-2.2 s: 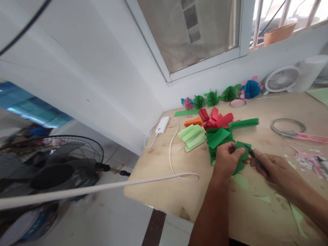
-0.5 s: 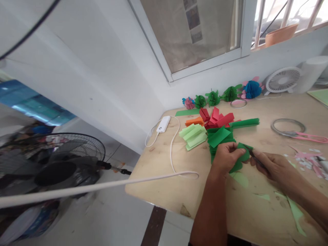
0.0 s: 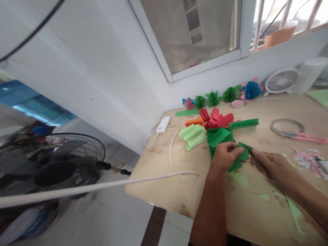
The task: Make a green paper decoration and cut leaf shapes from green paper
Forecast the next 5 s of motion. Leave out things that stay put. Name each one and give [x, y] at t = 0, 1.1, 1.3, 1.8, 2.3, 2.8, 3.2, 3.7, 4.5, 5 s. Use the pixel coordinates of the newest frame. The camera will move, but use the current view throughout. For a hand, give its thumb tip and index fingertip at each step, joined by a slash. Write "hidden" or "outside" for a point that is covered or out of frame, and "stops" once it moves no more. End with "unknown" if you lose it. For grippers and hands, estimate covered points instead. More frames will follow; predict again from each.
dark green paper piece: [241, 155] [240, 158] [240, 158] [240, 158] [240, 158] [240, 158] [241, 158] [241, 157] [249, 153] [245, 147]
black thread snips: [257, 160] [257, 161] [257, 161] [256, 160] [256, 160] [257, 161] [257, 161] [256, 156] [269, 148] [269, 148]
left hand: [248, 147]/[241, 152] [246, 150]/[240, 155] [246, 150]/[240, 154] [246, 149]/[240, 154] [244, 150]/[241, 154] [245, 149]/[241, 154] [247, 150]/[242, 155] [246, 148]/[242, 153] [251, 147]/[246, 152] [244, 140]/[237, 146]
right hand: [250, 150]/[254, 167] [250, 150]/[254, 168] [250, 151]/[257, 170] [251, 150]/[254, 169] [250, 150]/[254, 169] [250, 150]/[256, 169] [250, 151]/[259, 170] [254, 147]/[256, 166] [253, 149]/[258, 157] [252, 152]/[257, 156]

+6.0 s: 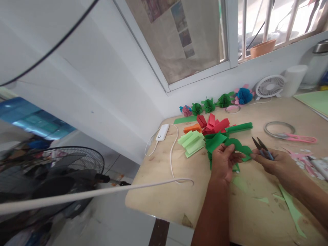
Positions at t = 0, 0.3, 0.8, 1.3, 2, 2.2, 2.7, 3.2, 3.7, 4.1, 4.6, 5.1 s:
dark green paper piece: [238, 148] [238, 148] [236, 146] [232, 144] [228, 142] [230, 143] stops
black thread snips: [263, 149] [262, 149] [262, 150] [259, 154] [249, 155] [249, 155] [252, 160] [251, 159] stops
left hand: [237, 145]/[233, 148] [244, 147]/[240, 151] [240, 145]/[236, 149] [230, 140]/[228, 145] [226, 140]/[226, 143] [230, 140]/[229, 144] [231, 140]/[230, 144] stops
right hand: [247, 155]/[251, 157] [247, 156]/[252, 158] [248, 154]/[253, 159] [255, 147]/[252, 159] [245, 153]/[248, 165] [245, 154]/[249, 167] [246, 152]/[256, 169] [245, 151]/[257, 170] [244, 152]/[249, 167] [244, 153]/[256, 170] [243, 154]/[247, 165] [243, 154]/[247, 166]

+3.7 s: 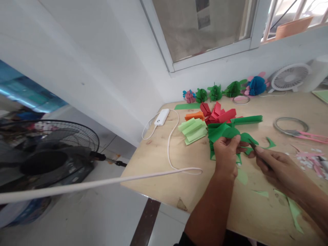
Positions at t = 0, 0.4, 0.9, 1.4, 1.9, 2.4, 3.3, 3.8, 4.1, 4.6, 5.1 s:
right hand: [254, 147]/[254, 162] [254, 148]/[262, 166] [253, 149]/[252, 160] stops

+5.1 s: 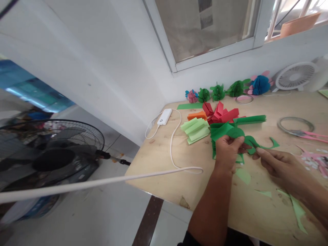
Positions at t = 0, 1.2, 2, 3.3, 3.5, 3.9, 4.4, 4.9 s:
dark green paper piece: [244, 138] [243, 135] [251, 137] stops
black thread snips: [261, 154] [276, 145] [284, 149] [263, 153] stops
left hand: [247, 135]/[244, 139] [244, 132]/[240, 137] [255, 140]/[250, 141] stops
right hand: [255, 150]/[255, 161] [262, 147]/[265, 157] [286, 139]/[268, 148] [262, 144]/[269, 168] stops

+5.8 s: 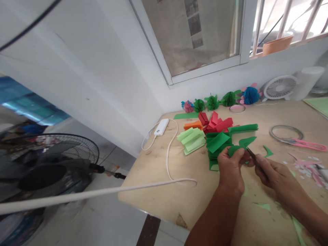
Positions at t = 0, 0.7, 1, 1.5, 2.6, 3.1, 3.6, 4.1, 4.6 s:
dark green paper piece: [241, 146] [257, 152] [256, 156] [256, 161] [255, 163] [256, 164] [256, 163] [245, 155] [243, 154]
black thread snips: [257, 162] [280, 152] [277, 153] [277, 153] [274, 153] [272, 153] [272, 152] [264, 164] [262, 163]
left hand: [246, 148]/[240, 150] [260, 157]/[254, 159] [260, 154]/[253, 156] [258, 154]/[253, 158] [259, 154]/[252, 158] [262, 156]/[252, 157] [259, 154]/[248, 155] [244, 147]/[236, 147] [242, 147]/[235, 147]
right hand: [255, 154]/[264, 176] [262, 154]/[275, 168] [261, 155]/[267, 165] [261, 154]/[272, 167] [260, 156]/[270, 166] [258, 158]/[264, 164] [260, 156]/[261, 163] [262, 156]/[267, 175] [259, 157]/[268, 178]

